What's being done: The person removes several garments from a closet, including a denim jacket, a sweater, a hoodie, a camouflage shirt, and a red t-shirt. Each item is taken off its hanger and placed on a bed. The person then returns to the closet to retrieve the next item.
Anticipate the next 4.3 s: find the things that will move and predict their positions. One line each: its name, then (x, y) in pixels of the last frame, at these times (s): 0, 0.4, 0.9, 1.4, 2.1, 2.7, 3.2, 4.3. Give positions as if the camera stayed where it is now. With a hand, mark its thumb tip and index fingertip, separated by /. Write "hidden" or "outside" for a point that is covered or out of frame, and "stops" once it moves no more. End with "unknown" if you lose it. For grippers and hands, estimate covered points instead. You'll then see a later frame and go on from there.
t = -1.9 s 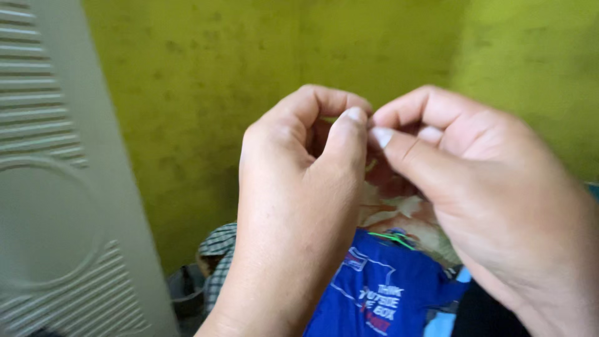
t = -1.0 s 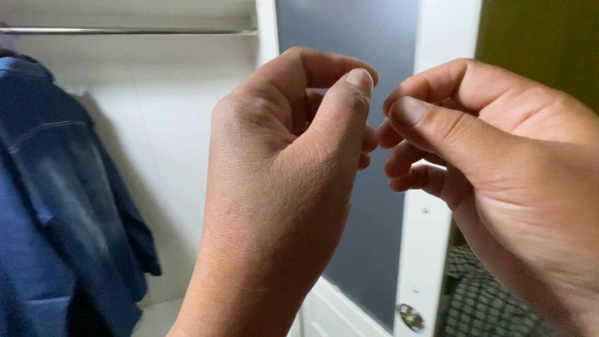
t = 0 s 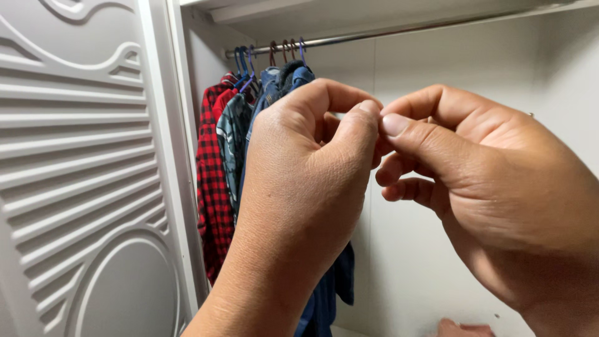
blue denim shirt on purple hanger: (328, 276) (328, 276) (328, 276) (304, 145) (345, 157) (412, 201) outside hidden
left hand: (370, 103)/(380, 115) (305, 89)/(290, 76) (293, 92)/(294, 97) (300, 89)/(308, 100) (340, 99)/(346, 108) (464, 163)/(435, 149) (475, 168)/(463, 145) unknown
right hand: (401, 115)/(377, 131) (322, 94)/(312, 102) (301, 91)/(298, 96) (300, 83)/(295, 90) (340, 84)/(342, 92) (429, 133)/(428, 140) outside unknown

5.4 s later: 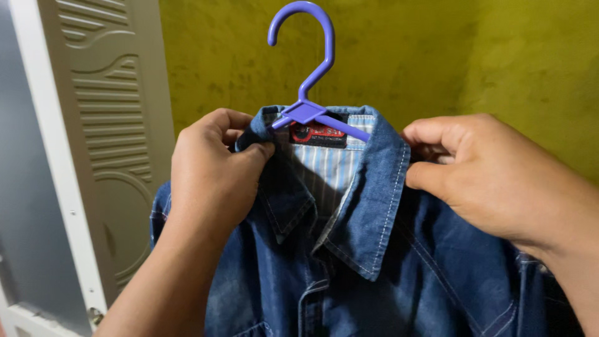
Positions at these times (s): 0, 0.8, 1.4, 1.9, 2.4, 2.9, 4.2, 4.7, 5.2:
blue denim shirt on purple hanger: (342, 281) (241, 202) (298, 188) (314, 231) (300, 255) (345, 283) stops
left hand: (267, 149)/(257, 132) (223, 159)/(218, 148) (289, 189)/(286, 179) (315, 237)/(303, 218) (331, 260)/(326, 247) (329, 258)/(329, 248) (340, 176)/(345, 174) (338, 150)/(343, 149) (248, 149)/(252, 148)
right hand: (402, 176)/(385, 158) (293, 193)/(283, 181) (336, 219)/(330, 213) (348, 247)/(343, 242) (343, 257)/(342, 253) (344, 267)/(338, 261) (349, 186)/(342, 184) (353, 159)/(343, 157) (262, 155)/(252, 154)

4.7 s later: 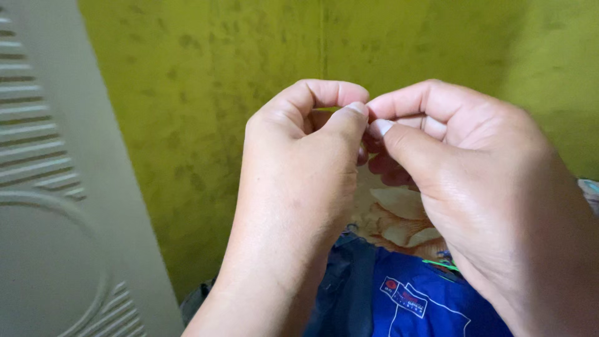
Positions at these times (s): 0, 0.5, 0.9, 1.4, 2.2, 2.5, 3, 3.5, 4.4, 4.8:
left hand: (357, 108)/(365, 106) (127, 118)/(150, 114) unknown
right hand: (388, 126)/(363, 122) (175, 133)/(146, 131) unknown

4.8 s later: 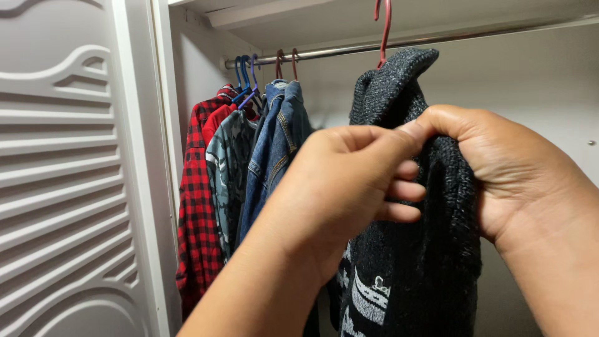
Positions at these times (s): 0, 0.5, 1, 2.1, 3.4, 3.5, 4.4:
left hand: (417, 127)/(421, 160) outside unknown

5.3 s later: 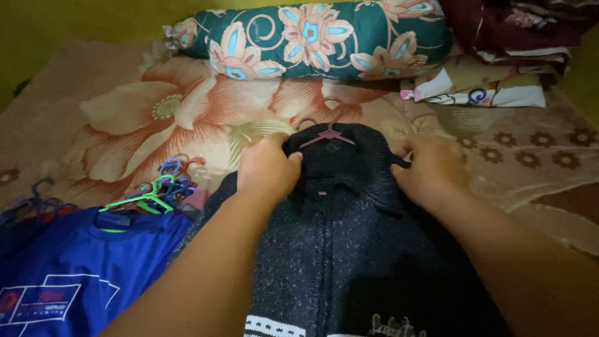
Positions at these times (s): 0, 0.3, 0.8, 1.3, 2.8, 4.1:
dark knit hooded sweater on red hanger: (342, 262) (353, 261) (343, 309) (343, 309) hidden hidden
left hand: (300, 156)/(289, 143) (322, 162)/(308, 141) (406, 168)/(374, 117) unknown
right hand: (396, 169)/(404, 156) (426, 166)/(438, 149) (424, 181)/(436, 165) unknown

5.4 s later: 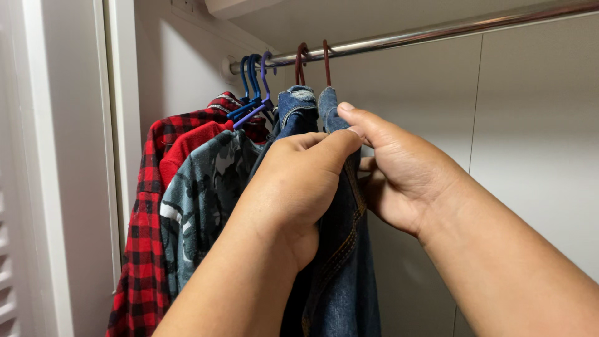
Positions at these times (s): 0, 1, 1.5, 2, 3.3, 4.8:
yellow-stitched denim jacket on red hanger: (342, 253) (486, 292) outside hidden hidden hidden
left hand: (361, 123)/(370, 147) (572, 139)/(586, 166) unknown
right hand: (344, 101)/(336, 130) (507, 114)/(505, 128) unknown

